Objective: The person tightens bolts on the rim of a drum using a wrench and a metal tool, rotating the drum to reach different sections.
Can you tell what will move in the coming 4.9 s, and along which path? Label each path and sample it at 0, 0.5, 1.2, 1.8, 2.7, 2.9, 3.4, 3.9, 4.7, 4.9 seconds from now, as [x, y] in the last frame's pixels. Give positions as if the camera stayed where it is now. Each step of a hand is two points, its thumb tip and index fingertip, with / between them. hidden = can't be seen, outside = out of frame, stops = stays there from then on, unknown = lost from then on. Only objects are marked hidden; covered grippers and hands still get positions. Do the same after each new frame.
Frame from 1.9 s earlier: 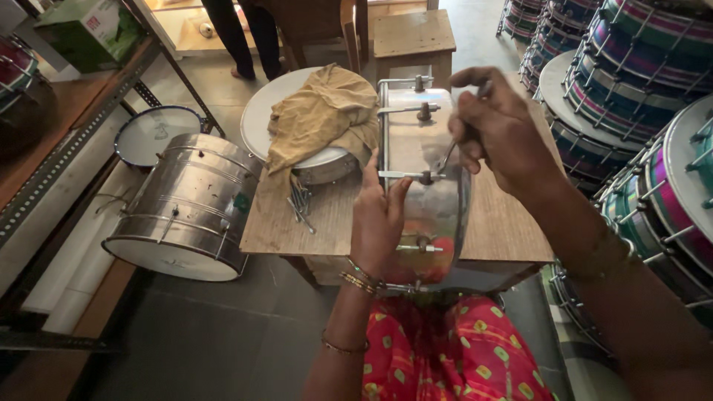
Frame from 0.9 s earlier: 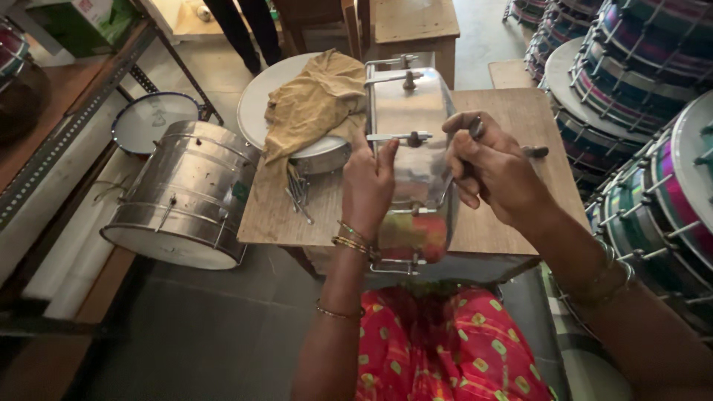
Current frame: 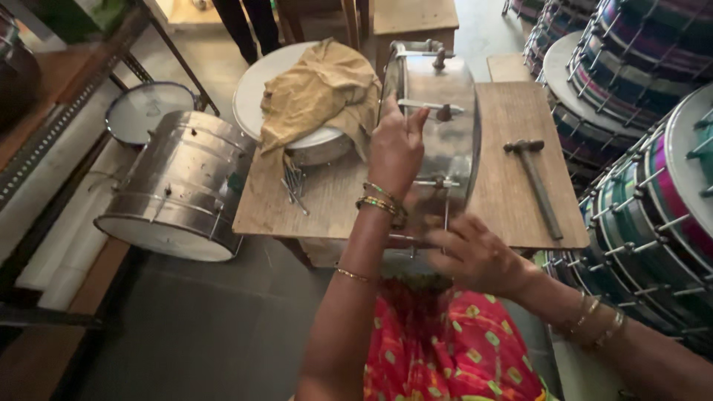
small metal wrench: [447, 217] [471, 147] [497, 212] [446, 137] [485, 131] [454, 139] [427, 213] [453, 141] [471, 230] [521, 215]
left hand: [424, 110]/[394, 97] [429, 111]/[398, 93] [416, 109]/[393, 107] [415, 105]/[385, 90] [410, 101]/[383, 88] [412, 103]/[387, 95] [409, 105]/[389, 114] [411, 103]/[385, 94] [409, 104]/[389, 106] [410, 105]/[387, 96]
right hand: [437, 280]/[437, 258] [470, 120]/[462, 118] [484, 213]/[487, 213] [437, 107]/[432, 108] [495, 101]/[494, 79] [451, 107]/[444, 101] [424, 252]/[420, 251] [449, 115]/[442, 106] [451, 235]/[451, 223] [497, 206]/[489, 187]

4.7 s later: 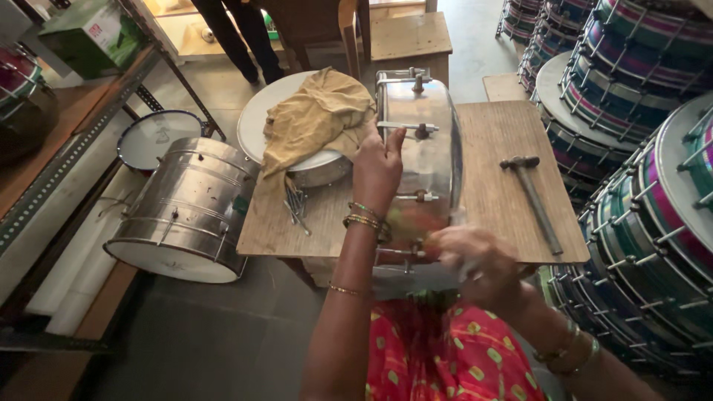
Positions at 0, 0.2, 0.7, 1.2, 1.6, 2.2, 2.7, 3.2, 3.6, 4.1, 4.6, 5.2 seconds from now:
shallow steel drum with tension bolts: [418, 167] [419, 172] [415, 170] [405, 172] [410, 173] [427, 220] [424, 218] [419, 196] [417, 174] [424, 185] stops
small metal wrench: [466, 247] [513, 232] [479, 215] [475, 200] [470, 199] hidden hidden [697, 210] [608, 245] [534, 275] [529, 282] [536, 250]
left hand: [402, 128]/[384, 130] [404, 129]/[382, 121] [394, 160]/[380, 147] [381, 234]/[367, 206] [383, 237]/[369, 206] [407, 251]/[397, 233] [410, 230]/[378, 206] [393, 171]/[376, 149] [384, 153]/[364, 121] [405, 172]/[404, 179] [435, 183]/[404, 181] [428, 168]/[411, 177]
right hand: [446, 253]/[446, 241] [490, 223]/[481, 205] [469, 209]/[466, 187] [467, 194]/[459, 184] [462, 194]/[457, 185] [488, 233]/[483, 224] outside outside outside/[692, 211] [520, 275]/[499, 271] [506, 282]/[488, 274] [525, 250]/[516, 243]

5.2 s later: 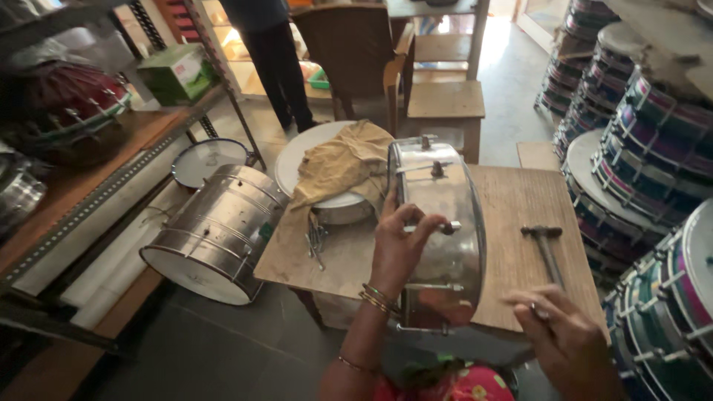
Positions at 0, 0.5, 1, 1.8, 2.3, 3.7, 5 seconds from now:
shallow steel drum with tension bolts: [437, 236] [439, 233] [437, 228] [454, 228] [449, 226] [436, 222] [438, 221]
small metal wrench: [537, 312] [534, 229] [477, 200] [496, 208] [494, 210] [466, 234] [457, 236]
left hand: [441, 219]/[425, 226] [441, 215]/[431, 222] [439, 216]/[429, 224] [464, 223]/[452, 218] [444, 231]/[450, 214] [430, 216]/[434, 204] [428, 212]/[431, 200]
right hand: [526, 310]/[519, 302] [537, 214]/[554, 186] [472, 182]/[470, 167] [491, 201]/[490, 182] [488, 205]/[491, 189] [461, 237]/[459, 233] [450, 259]/[453, 266]

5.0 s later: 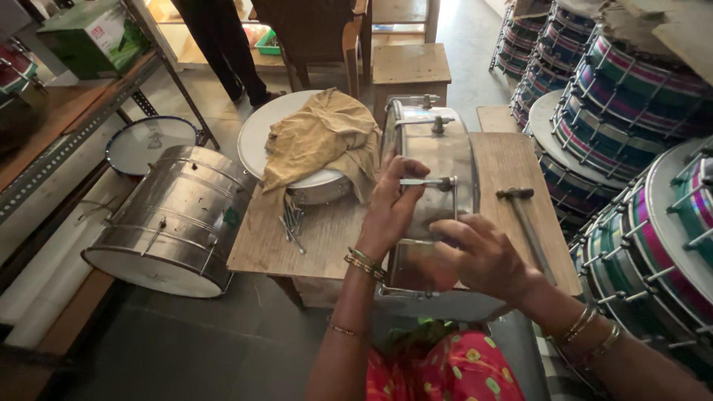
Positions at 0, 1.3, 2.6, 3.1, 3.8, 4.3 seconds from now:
shallow steel drum with tension bolts: [430, 196] [434, 197] [448, 200] [449, 199] [445, 197] [438, 193]
small metal wrench: [456, 212] [477, 178] [484, 152] [536, 185] [490, 175] [501, 198]
left hand: [419, 187]/[420, 173] [426, 185]/[427, 173] [439, 189]/[439, 181] [440, 188]/[443, 176] [437, 186]/[438, 174] [429, 169]/[430, 155]
right hand: [450, 237]/[453, 244] [465, 172]/[468, 161] [479, 116]/[473, 114] [544, 183]/[535, 188] [480, 167]/[485, 153] [510, 173]/[505, 164]

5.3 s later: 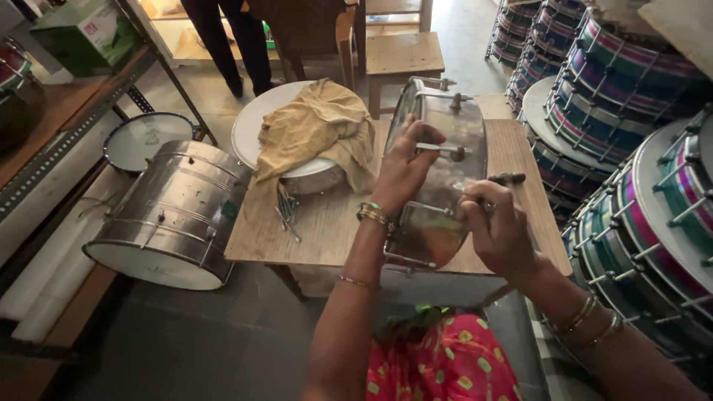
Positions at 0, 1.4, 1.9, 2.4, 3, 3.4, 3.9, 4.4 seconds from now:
shallow steel drum with tension bolts: [437, 176] [417, 167] [422, 169] [427, 168] stops
small metal wrench: [474, 207] [477, 170] [461, 145] [452, 211] [480, 155] [472, 169] [465, 160] [492, 201]
left hand: [435, 150]/[436, 139] [402, 132]/[403, 123] [407, 135]/[412, 121] [424, 121]/[417, 119] [427, 128]/[419, 125] stops
right hand: [467, 200]/[473, 186] [492, 162]/[492, 158] [460, 111]/[453, 117] [445, 232]/[441, 235] [480, 128]/[474, 123] [468, 153]/[464, 153] [462, 135]/[460, 136] [493, 206]/[498, 206]

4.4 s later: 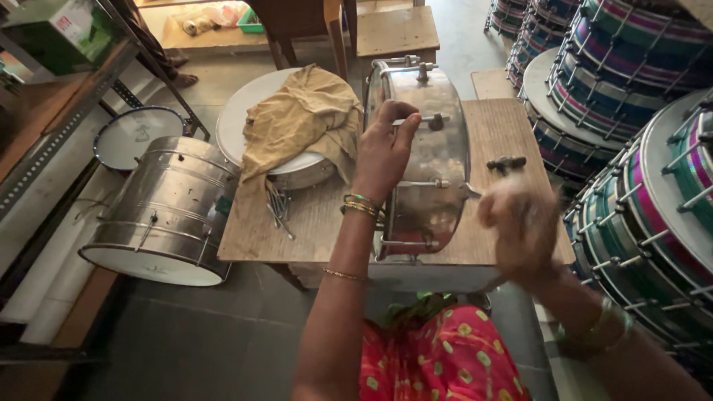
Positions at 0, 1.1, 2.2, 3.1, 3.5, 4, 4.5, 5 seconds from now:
shallow steel drum with tension bolts: [421, 162] [422, 161] [416, 160] [412, 156] [408, 159] [406, 170] [411, 210] [429, 213]
left hand: [415, 117]/[409, 114] [419, 119]/[413, 115] [400, 98]/[413, 106] [407, 107]/[397, 100] [395, 174]/[374, 135] [390, 253]/[397, 235] [404, 276]/[398, 257] [411, 219]/[409, 201]
right hand: [487, 202]/[492, 202] [445, 196]/[443, 177] [445, 183]/[449, 168] [433, 176]/[445, 169] [433, 176]/[442, 172] [432, 189]/[440, 187] [433, 181]/[442, 171] [455, 140]/[464, 131]

